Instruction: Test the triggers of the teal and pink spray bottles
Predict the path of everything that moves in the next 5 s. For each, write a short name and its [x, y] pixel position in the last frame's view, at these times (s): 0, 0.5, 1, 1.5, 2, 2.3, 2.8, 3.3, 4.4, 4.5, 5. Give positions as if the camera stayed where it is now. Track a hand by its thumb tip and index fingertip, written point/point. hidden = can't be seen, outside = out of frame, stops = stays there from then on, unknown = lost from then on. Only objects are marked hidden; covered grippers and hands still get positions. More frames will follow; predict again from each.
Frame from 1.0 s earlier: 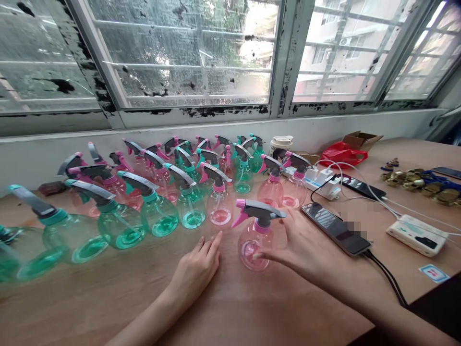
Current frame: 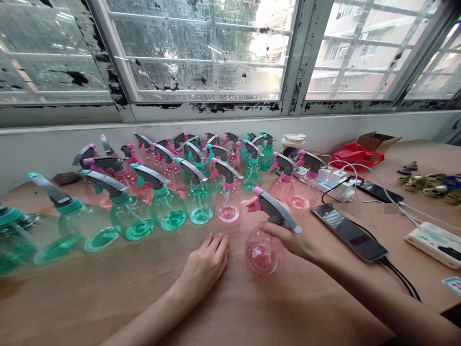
pink spray bottle: [266, 240] [249, 234] [244, 233] stops
right hand: [259, 220]/[246, 207] [240, 216]/[231, 210] [231, 212]/[235, 221] [231, 216]/[223, 202] [233, 215]/[225, 207] [229, 215]/[229, 211] [232, 214]/[236, 216] [233, 216]/[227, 205] [231, 219]/[234, 220] [231, 218]/[231, 218] [231, 219]/[227, 214]

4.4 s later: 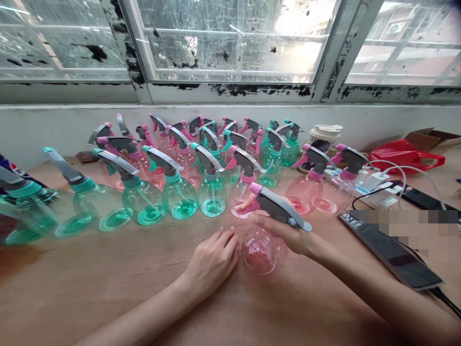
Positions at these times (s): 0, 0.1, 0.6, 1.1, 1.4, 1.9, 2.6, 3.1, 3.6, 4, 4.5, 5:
pink spray bottle: [264, 240] [264, 240] [265, 239] [266, 239] [267, 240] [268, 238] [269, 239] [269, 243] [267, 258] [270, 265] [285, 202] [280, 188]
left hand: [234, 245]/[238, 245] [233, 245]/[240, 242] [235, 245]/[241, 238] [238, 248]/[242, 234] [238, 249]/[242, 233] [239, 248]/[243, 234] [240, 250]/[245, 238] [240, 249]/[246, 235] [239, 250]/[245, 237] [240, 249]/[246, 232] stops
right hand: [250, 218]/[253, 220] [251, 218]/[250, 217] [250, 218]/[245, 211] [251, 216]/[254, 218] [255, 216]/[261, 224] [254, 218]/[248, 208] [253, 220]/[250, 216] [254, 221]/[256, 221] [251, 234]/[250, 214] [277, 254]/[276, 225] [284, 197]/[290, 186] [276, 189]/[283, 174]

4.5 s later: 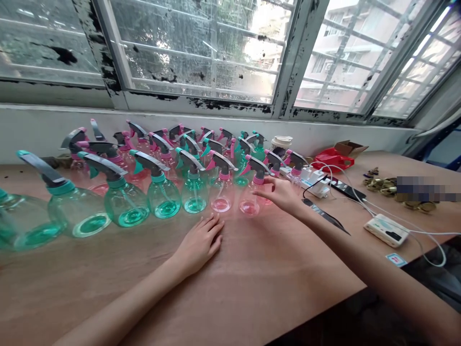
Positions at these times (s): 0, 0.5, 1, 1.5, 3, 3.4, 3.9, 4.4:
pink spray bottle: [252, 191] [249, 183] stops
deeper pink spray bottle: [272, 173] [272, 173] [272, 173] [272, 181] [252, 231] [235, 215] [238, 210] [239, 209]
left hand: [220, 236]/[225, 224] [220, 237]/[224, 223] [221, 236]/[225, 222] [220, 237]/[225, 223] [209, 243]/[214, 230] [207, 244]/[213, 230] stops
right hand: [253, 191]/[258, 183] [248, 186]/[253, 174] [277, 182]/[281, 180] [266, 179]/[274, 176] [238, 217]/[231, 211] [231, 212]/[220, 207] [231, 210]/[232, 208] [225, 205]/[237, 211]

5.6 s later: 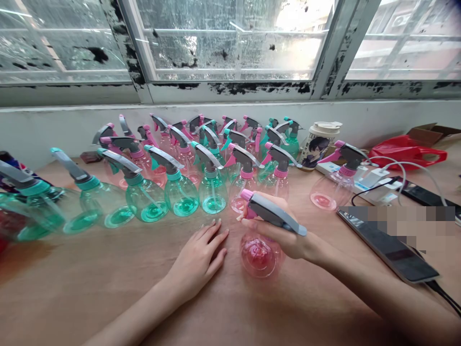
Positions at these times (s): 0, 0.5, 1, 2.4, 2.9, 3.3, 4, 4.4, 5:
right hand: [246, 222]/[256, 225] [245, 223]/[251, 222] [246, 223]/[238, 212] [245, 225]/[243, 219] [246, 219]/[245, 220] [247, 217]/[261, 228] [249, 222]/[244, 216] [247, 225]/[240, 213] [245, 221]/[256, 225]

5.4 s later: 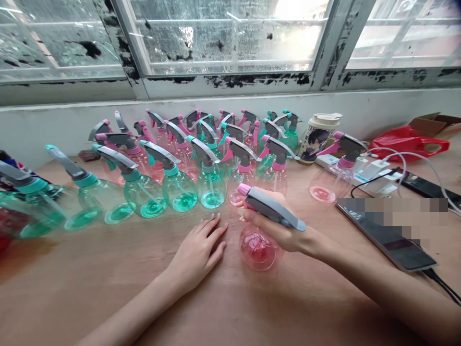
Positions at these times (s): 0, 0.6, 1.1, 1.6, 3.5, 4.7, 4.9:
deeper pink spray bottle: [261, 238] [259, 235] [254, 242] [319, 199] [304, 177] stops
pale pink spray bottle: [335, 174] [335, 174] [335, 174] [335, 174] [406, 168] [252, 257] [234, 260]
right hand: [242, 214]/[259, 220] [237, 235]/[231, 201] [246, 262]/[240, 221] [312, 207]/[321, 192] [395, 155]/[392, 154] [253, 222]/[245, 207] [251, 229]/[237, 221]

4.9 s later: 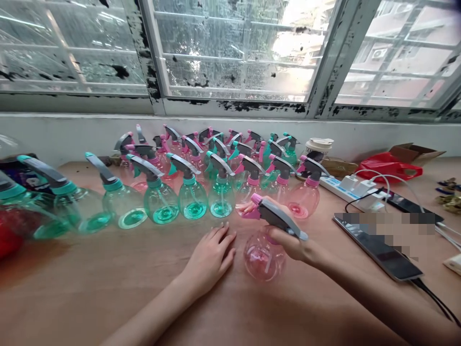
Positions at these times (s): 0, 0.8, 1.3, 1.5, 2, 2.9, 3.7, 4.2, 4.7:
pale pink spray bottle: [265, 247] [270, 241] [269, 242] [269, 242] [269, 241] stops
right hand: [267, 231]/[255, 223] [255, 220]/[262, 227] [257, 223]/[244, 214] [256, 224]/[243, 212] [256, 222]/[254, 225] [258, 221]/[245, 213] [257, 220]/[260, 227] [259, 223]/[247, 211] [260, 224]/[248, 214]

